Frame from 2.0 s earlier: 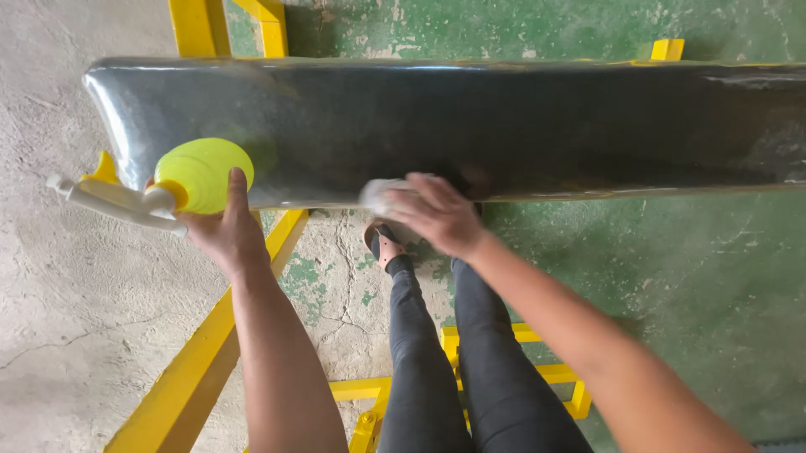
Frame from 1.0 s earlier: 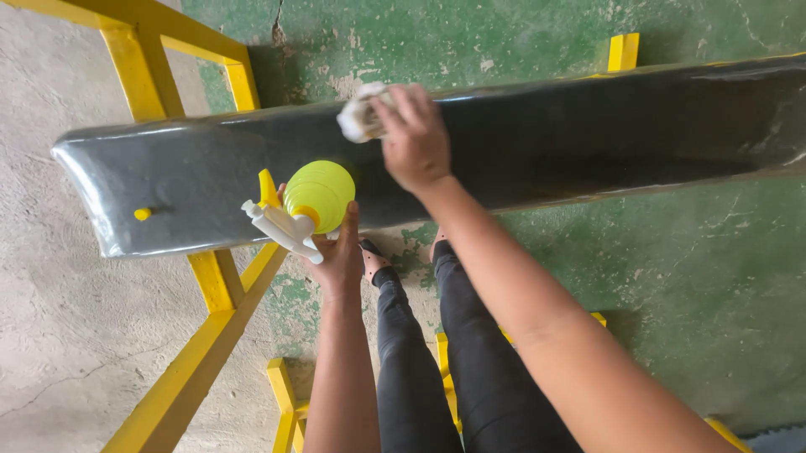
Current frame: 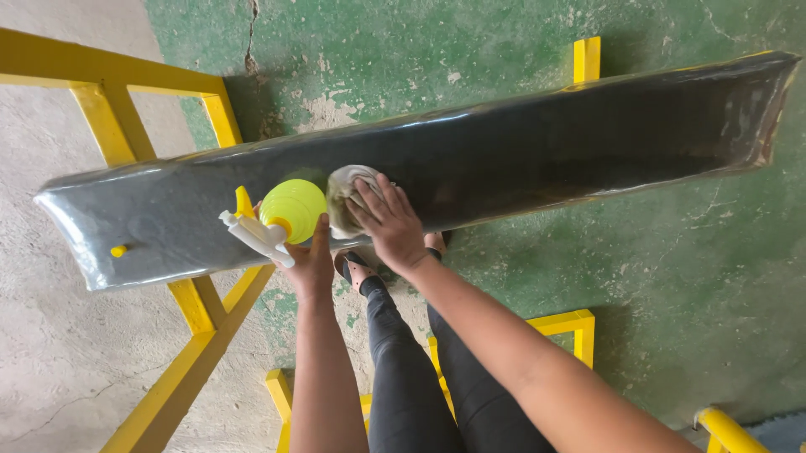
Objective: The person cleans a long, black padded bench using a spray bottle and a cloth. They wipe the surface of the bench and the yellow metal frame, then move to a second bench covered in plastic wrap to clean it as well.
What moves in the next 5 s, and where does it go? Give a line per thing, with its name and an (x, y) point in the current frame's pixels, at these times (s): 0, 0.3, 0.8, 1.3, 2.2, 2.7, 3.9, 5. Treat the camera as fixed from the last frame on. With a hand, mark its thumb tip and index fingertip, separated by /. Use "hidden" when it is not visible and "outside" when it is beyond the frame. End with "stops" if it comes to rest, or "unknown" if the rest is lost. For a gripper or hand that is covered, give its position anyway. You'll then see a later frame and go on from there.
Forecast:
yellow-green spray bottle: (286, 219) (286, 218) (284, 217) (282, 219) (280, 217) (282, 217) (286, 220) (560, 139)
stained white cloth: (356, 199) (519, 168) (386, 210) (441, 221) (444, 191) (394, 171) (360, 135) (631, 72)
left hand: (326, 217)/(262, 204) (325, 218)/(260, 205) (326, 214)/(260, 202) (324, 217)/(261, 205) (322, 218)/(253, 205) (322, 218)/(256, 205) (325, 207)/(259, 207) (598, 135)/(538, 112)
right hand: (373, 216)/(352, 194) (527, 189)/(525, 160) (385, 231)/(370, 213) (455, 232)/(438, 225) (452, 207)/(444, 190) (393, 191)/(380, 167) (356, 152)/(346, 128) (628, 94)/(632, 67)

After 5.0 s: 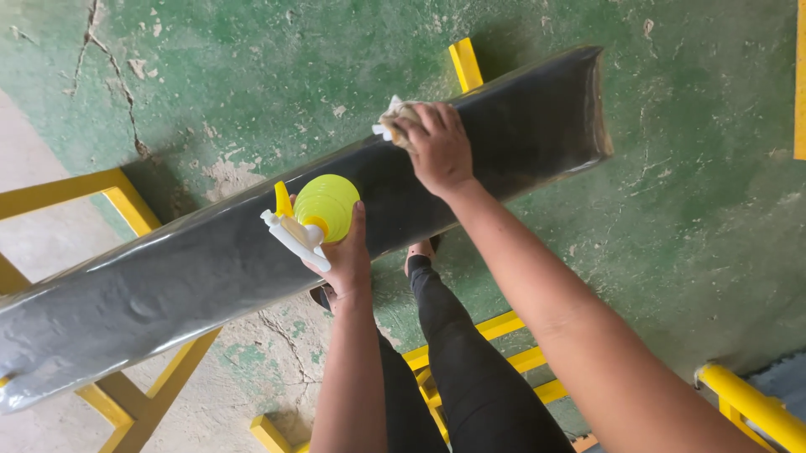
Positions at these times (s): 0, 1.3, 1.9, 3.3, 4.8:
yellow-green spray bottle: (320, 218) (398, 164) (366, 196) (276, 273) (409, 190)
stained white cloth: (401, 123) (580, 35) (565, 59) (399, 200) (589, 32)
left hand: (359, 204)/(291, 198) (439, 157)/(376, 140) (407, 187)/(342, 176) (313, 264)/(246, 259) (444, 183)/(394, 180)
right hand: (408, 143)/(398, 119) (574, 54)/(589, 32) (540, 84)/(553, 60) (408, 214)/(395, 200) (592, 47)/(595, 49)

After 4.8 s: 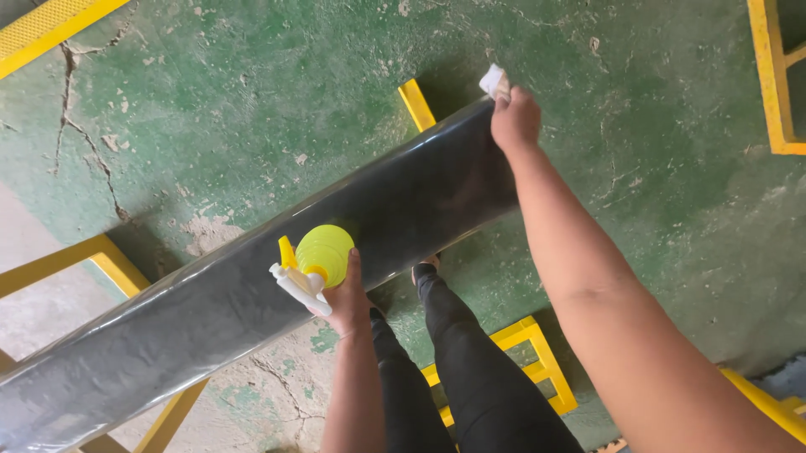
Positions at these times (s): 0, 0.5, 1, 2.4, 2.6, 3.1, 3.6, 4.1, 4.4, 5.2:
yellow-green spray bottle: (320, 263) (326, 260) (325, 260) (225, 345) (194, 367) (219, 355) (311, 311) (381, 255) (390, 243) (266, 341)
stained white cloth: (496, 84) (515, 134) (512, 141) (345, 270) (284, 304) (303, 327) (459, 223) (520, 146) (538, 171) (399, 271)
left hand: (353, 253)/(307, 254) (357, 249)/(309, 248) (358, 249)/(301, 247) (260, 332)/(198, 331) (231, 354)/(169, 352) (253, 346)/(210, 335) (347, 309)/(281, 292) (414, 258)/(358, 230) (424, 248)/(364, 218) (304, 335)/(231, 324)
right hand: (501, 98)/(505, 99) (508, 163)/(523, 130) (503, 162)/(516, 140) (328, 295)/(325, 273) (274, 331)/(257, 315) (306, 346)/(282, 349) (453, 238)/(447, 223) (521, 156)/(524, 145) (529, 183)/(540, 172) (375, 275)/(408, 269)

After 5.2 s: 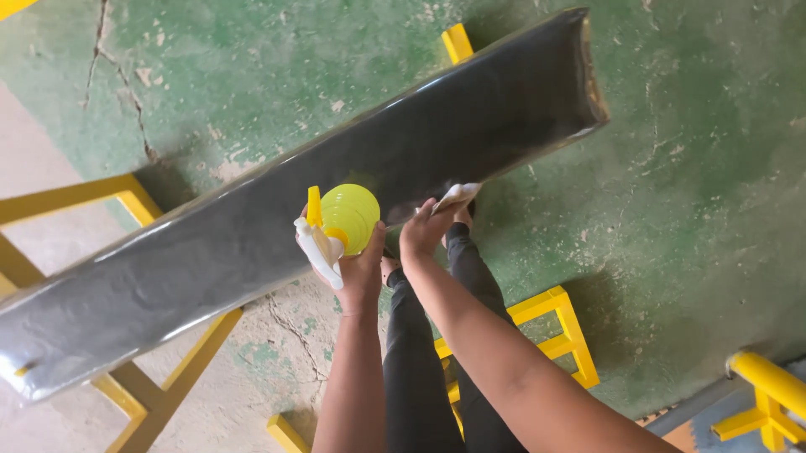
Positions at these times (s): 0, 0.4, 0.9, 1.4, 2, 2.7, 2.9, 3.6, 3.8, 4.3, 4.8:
yellow-green spray bottle: (343, 226) (243, 290) (191, 320) (171, 332) (147, 362) (146, 410) (156, 418) outside outside outside outside
stained white cloth: (456, 198) (369, 238) (299, 280) (348, 222) (226, 274) (255, 282) (316, 241) (230, 288) (171, 315) (74, 351) (177, 283)
left hand: (381, 226)/(309, 204) (290, 276)/(221, 269) (236, 298)/(207, 296) (217, 308)/(179, 308) (196, 332)/(175, 327) (187, 372)/(171, 374) (195, 377)/(178, 381) (196, 409)/(159, 448) (173, 418)/outside (96, 436)/outside (64, 390)/(2, 423)
right hand: (432, 199)/(465, 197) (354, 238)/(374, 236) (295, 284)/(304, 264) (358, 251)/(351, 214) (254, 306)/(215, 295) (279, 293)/(257, 299) (339, 262)/(312, 260) (264, 306)/(212, 310) (209, 329)/(150, 342) (109, 364)/(45, 374) (189, 297)/(161, 282)

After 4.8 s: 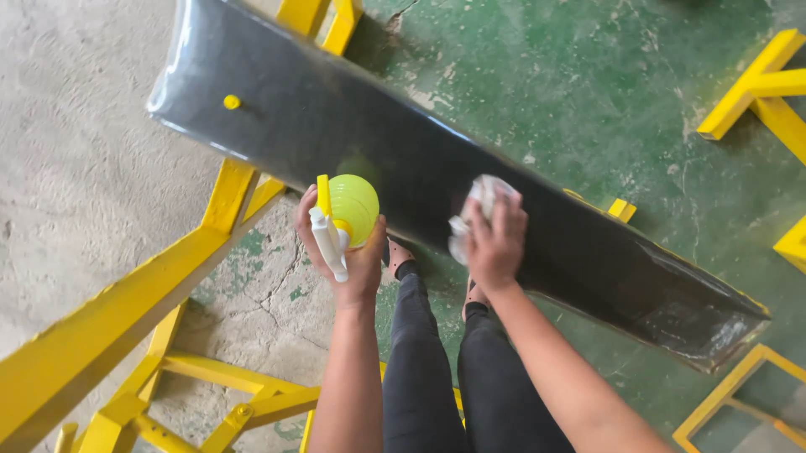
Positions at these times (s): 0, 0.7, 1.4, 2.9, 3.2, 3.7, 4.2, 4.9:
yellow-green spray bottle: (345, 216) (374, 177) stops
stained white cloth: (482, 214) (429, 135) (525, 230) outside outside outside outside hidden
left hand: (381, 219)/(318, 191) (409, 186)/(359, 143) (416, 184)/(350, 144) (512, 446)/(468, 418) outside outside outside unknown
right hand: (467, 228)/(474, 200) (412, 156)/(421, 124) (508, 250)/(512, 220) outside outside outside outside unknown

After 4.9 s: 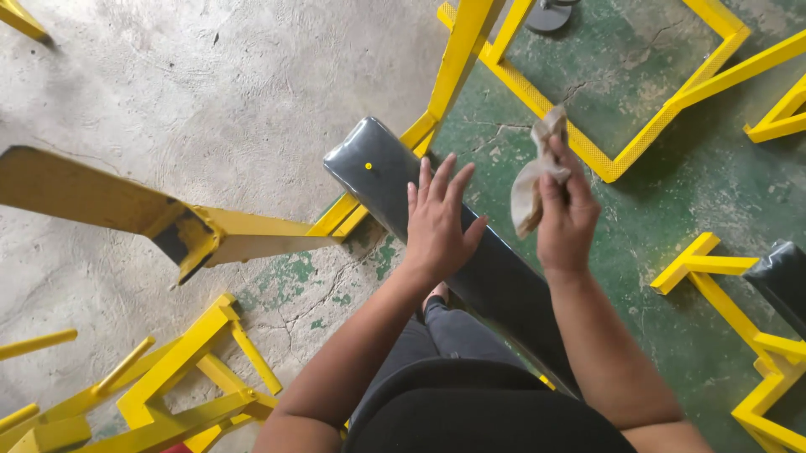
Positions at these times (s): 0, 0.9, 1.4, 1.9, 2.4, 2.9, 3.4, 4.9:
yellow-green spray bottle: (426, 212) (426, 212) (426, 212) (432, 194) (438, 77) hidden hidden outside
stained white cloth: (539, 176) (552, 114) (498, 104) (480, 72) outside outside outside outside
left hand: (484, 222)/(470, 166) (432, 232)/(416, 203) (429, 234)/(428, 191) (444, 192)/(440, 178) (476, 53)/(456, 23) outside outside outside
right hand: (546, 175)/(552, 142) (564, 112)/(563, 83) (507, 102)/(502, 77) (490, 70)/(486, 47) outside outside outside outside

